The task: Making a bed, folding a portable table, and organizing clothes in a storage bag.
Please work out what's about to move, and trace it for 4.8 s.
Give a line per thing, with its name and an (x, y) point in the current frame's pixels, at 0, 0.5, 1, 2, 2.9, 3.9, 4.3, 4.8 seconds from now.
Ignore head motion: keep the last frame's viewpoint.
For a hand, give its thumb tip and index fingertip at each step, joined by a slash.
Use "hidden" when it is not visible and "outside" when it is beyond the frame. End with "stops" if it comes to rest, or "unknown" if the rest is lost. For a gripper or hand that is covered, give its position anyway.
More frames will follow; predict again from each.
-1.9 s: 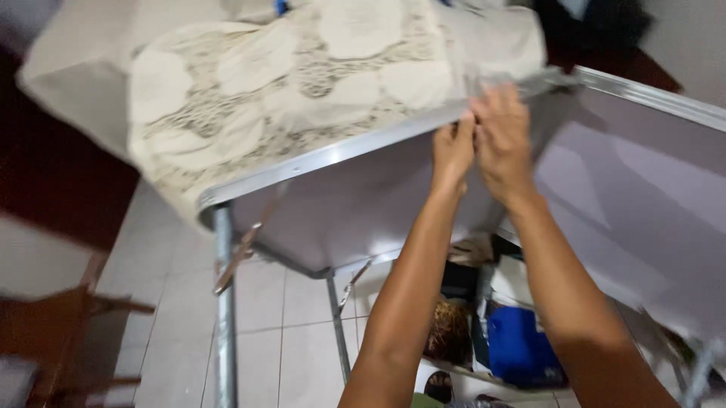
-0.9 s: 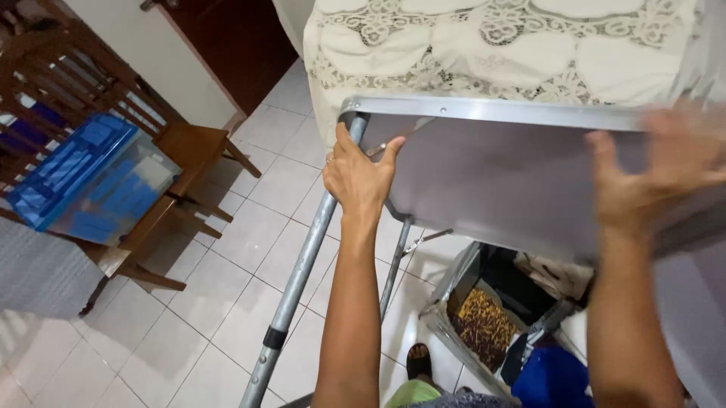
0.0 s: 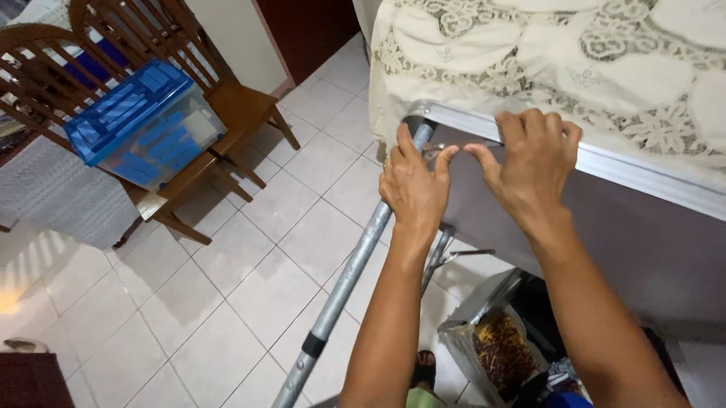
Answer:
blue folding table with aluminum frame: (590, 249) (598, 275) (607, 292) outside outside outside outside outside
left hand: (455, 149)/(400, 125) (350, 266)/(345, 260) (409, 258)/(408, 253) (562, 190)/(543, 175) (705, 280)/outside outside outside outside
right hand: (464, 149)/(500, 124) (471, 159)/(500, 130) (470, 179)/(476, 152) outside/(649, 354) outside outside outside outside

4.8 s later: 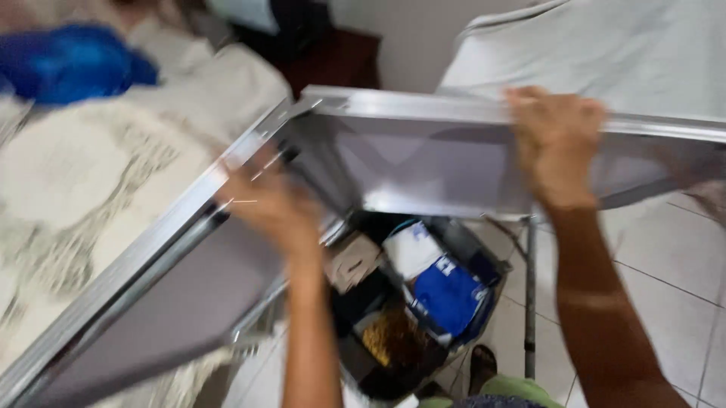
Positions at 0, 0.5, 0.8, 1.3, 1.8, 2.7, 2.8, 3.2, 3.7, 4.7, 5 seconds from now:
blue folding table with aluminum frame: (335, 170) (368, 148) (385, 141) (374, 146) (376, 139) (375, 142) (375, 145) (373, 144) (369, 148) (338, 145) (344, 135)
left hand: (278, 176)/(254, 141) (466, 80)/(458, 52) (488, 79)/(473, 51) (554, 73)/(504, 45) (662, 90)/(623, 42) (655, 109)/(626, 45) (661, 114)/(631, 50) (667, 102)/(623, 44) (662, 87)/(615, 43) (578, 77)/(554, 18) (552, 116)/(544, 22)
right hand: (520, 116)/(506, 97) (605, 136)/(627, 96) (691, 156)/outside (674, 134)/(724, 125) (685, 135)/outside (715, 298)/outside (719, 207)/outside (692, 132)/(725, 139) (690, 154)/outside (631, 105)/(654, 87) (598, 95)/(627, 82)

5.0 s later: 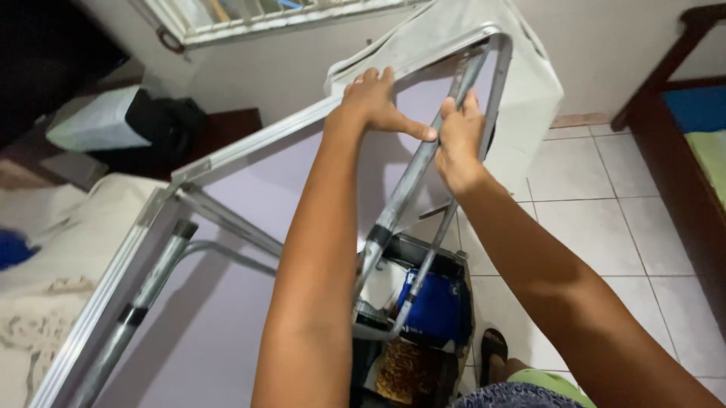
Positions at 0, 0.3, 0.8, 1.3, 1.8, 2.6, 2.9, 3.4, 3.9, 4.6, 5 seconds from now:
blue folding table with aluminum frame: (261, 227) (258, 228) (265, 242) (270, 244) (251, 254) (239, 291) (231, 292) (244, 298) (361, 281) (373, 317) (380, 321)
left hand: (426, 139)/(383, 69) (418, 145)/(379, 63) (404, 146)/(373, 65) (335, 144)/(297, 109) (142, 349)/(60, 345) (134, 369)/(94, 370) outside outside outside outside/(377, 394) (491, 386)/(452, 380)
right hand: (450, 105)/(464, 87) (437, 100)/(458, 84) (403, 132)/(391, 68) (391, 132)/(387, 90) (365, 134)/(344, 100) (357, 191)/(333, 154) (338, 172)/(319, 148) (346, 159)/(339, 139) (318, 213)/(321, 174) (359, 188)/(374, 163) (360, 239)/(380, 172)

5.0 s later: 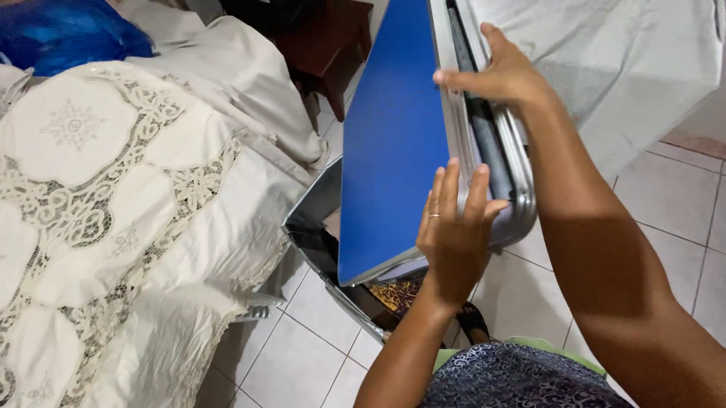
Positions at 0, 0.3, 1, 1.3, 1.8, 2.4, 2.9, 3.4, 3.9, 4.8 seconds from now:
blue folding table with aluminum frame: (431, 142) (411, 134) (373, 116) (381, 128) (438, 133) (439, 192) (465, 193) (537, 237) (707, 312) outside
left hand: (510, 203)/(483, 168) (470, 187)/(448, 164) (434, 193)/(377, 149) (368, 203)/(337, 175) (379, 247)/(393, 255) (369, 226)/(352, 241) (433, 183)/(384, 201) (511, 192)/(465, 191) (710, 242)/(658, 220) outside
right hand: (445, 73)/(490, 28) (418, 84)/(465, 6) (346, 79)/(371, 6) (376, 87)/(398, 26) (482, 83)/(520, 35) (539, 198)/(528, 203) (568, 232)/(551, 240) (626, 314)/(600, 312) outside outside

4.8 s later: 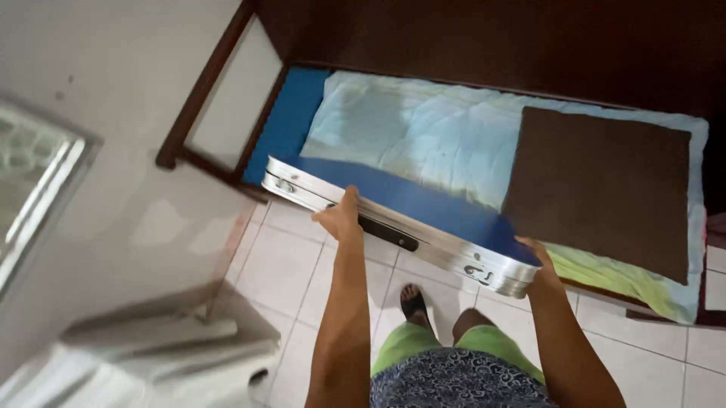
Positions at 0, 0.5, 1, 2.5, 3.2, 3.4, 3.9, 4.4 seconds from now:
blue folding table with aluminum frame: (403, 218) (426, 153) (433, 127) (430, 118) (427, 121) (428, 125) (432, 132) (425, 122)
left hand: (353, 185)/(316, 210) (397, 116)/(348, 140) (407, 90)/(354, 111) (490, 148)/(508, 112) (489, 150)/(504, 119) (488, 150)/(503, 118) (369, 120)/(379, 85) (333, 115)/(334, 74)
right hand: (527, 223)/(514, 221) (540, 150)/(539, 150) (527, 153)/(531, 128) (534, 137)/(544, 135) (529, 131)/(527, 121) (517, 124)/(516, 105) (445, 141)/(451, 107) (332, 106)/(338, 93)

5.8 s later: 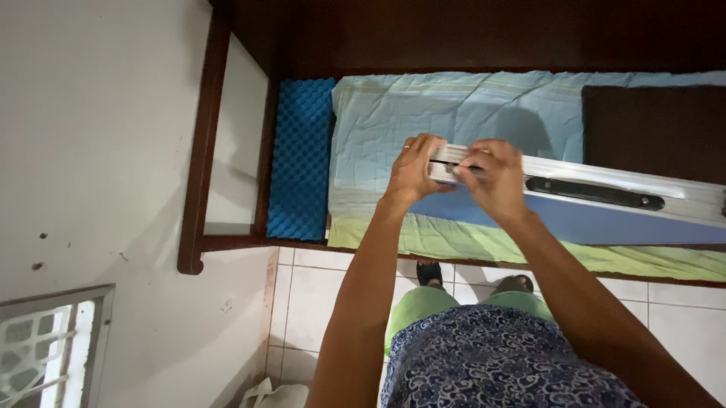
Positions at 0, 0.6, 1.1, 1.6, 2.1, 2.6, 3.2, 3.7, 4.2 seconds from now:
left hand: (451, 191)/(444, 145) (455, 181)/(442, 169) (452, 185)/(442, 177) (446, 181)/(443, 172) (447, 178)/(443, 172) (443, 183)/(433, 160) (443, 194)/(448, 149) (443, 196)/(447, 151) (541, 217)/(546, 185)
right hand: (458, 170)/(463, 167) (472, 181)/(463, 161) (459, 191)/(451, 159) (451, 190)/(451, 161) (451, 188)/(453, 170) (450, 186)/(465, 163) (449, 181)/(470, 142) (466, 164)/(481, 126) (566, 217)/(574, 195)

